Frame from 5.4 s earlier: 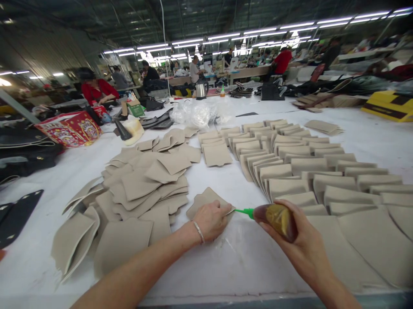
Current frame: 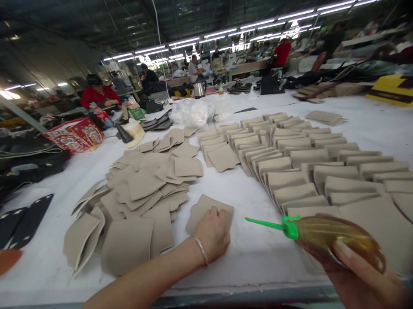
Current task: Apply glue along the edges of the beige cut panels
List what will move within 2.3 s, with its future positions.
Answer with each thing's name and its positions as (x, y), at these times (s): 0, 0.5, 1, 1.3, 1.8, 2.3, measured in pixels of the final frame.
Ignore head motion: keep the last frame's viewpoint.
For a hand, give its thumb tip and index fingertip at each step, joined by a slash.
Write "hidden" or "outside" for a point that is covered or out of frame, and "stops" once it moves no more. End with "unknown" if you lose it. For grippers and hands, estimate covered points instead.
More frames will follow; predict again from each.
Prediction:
amber glue bottle with green nozzle: (332, 240) (315, 238) (300, 236) (273, 226) (271, 220) (271, 232)
left hand: (225, 235)/(225, 221) (226, 231)/(222, 217) (219, 218)/(225, 211) (219, 216)/(231, 212) (221, 219)/(229, 211) (221, 219)/(229, 209)

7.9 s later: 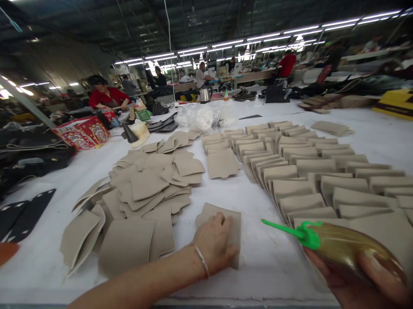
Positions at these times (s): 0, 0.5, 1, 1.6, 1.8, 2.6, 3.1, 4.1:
amber glue bottle with green nozzle: hidden hidden (312, 247) (278, 228) (273, 225) (275, 220) (273, 231) (272, 242)
beige cut panel: (219, 230) (213, 219) (211, 216) stops
left hand: (233, 244)/(232, 220) (230, 241)/(228, 220) (226, 232)/(227, 222) (223, 221)/(230, 215) stops

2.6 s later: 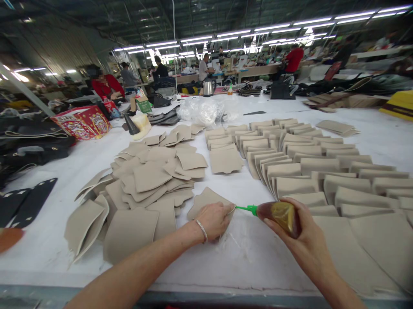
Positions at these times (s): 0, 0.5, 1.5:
amber glue bottle with green nozzle: (278, 216) (276, 226) (274, 237)
right hand: (269, 218)/(281, 203) (268, 225)/(277, 210) (266, 238)/(275, 220)

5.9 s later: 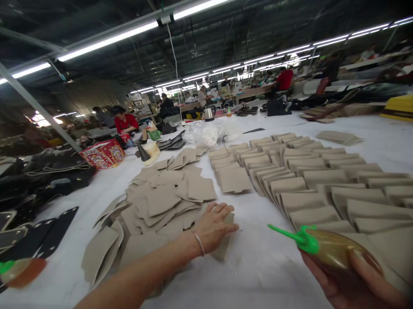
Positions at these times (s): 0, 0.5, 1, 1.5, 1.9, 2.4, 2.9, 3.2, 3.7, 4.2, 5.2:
amber glue bottle with green nozzle: (339, 255) (322, 257) (303, 249) (264, 233) (266, 231) (268, 236) (269, 231) (267, 241) (261, 260) (265, 247) (270, 252)
beige cut panel: (216, 227) (212, 226) (209, 224) (208, 223) (210, 223) stops
left hand: (225, 229)/(232, 227) (225, 247)/(223, 234) (219, 234)/(224, 229) (220, 233)/(230, 224) (223, 234)/(230, 224) (224, 235)/(230, 222) (223, 234)/(229, 221) (224, 236)/(228, 221) (224, 237)/(227, 222) stops
right hand: (343, 252)/(331, 242) (321, 252)/(312, 240) (292, 244)/(300, 227) (255, 237)/(262, 218) (257, 233)/(265, 217) (259, 235)/(267, 218) (260, 236)/(269, 219) (260, 246)/(268, 227) (256, 257)/(261, 235) (258, 248)/(265, 229) (261, 253)/(267, 235)

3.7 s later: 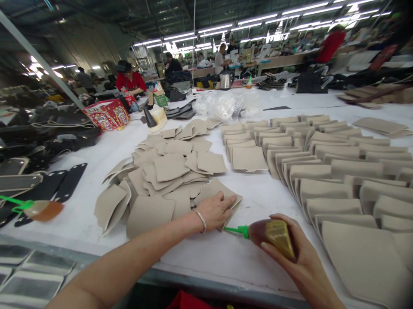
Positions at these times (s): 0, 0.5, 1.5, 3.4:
amber glue bottle with green nozzle: (271, 237) (278, 227) (281, 231) hidden
beige cut panel: (217, 198) (219, 198) (218, 198) (254, 168)
left hand: (232, 210)/(236, 197) (233, 210)/(236, 197) (233, 212)/(235, 197) (248, 180)/(247, 184)

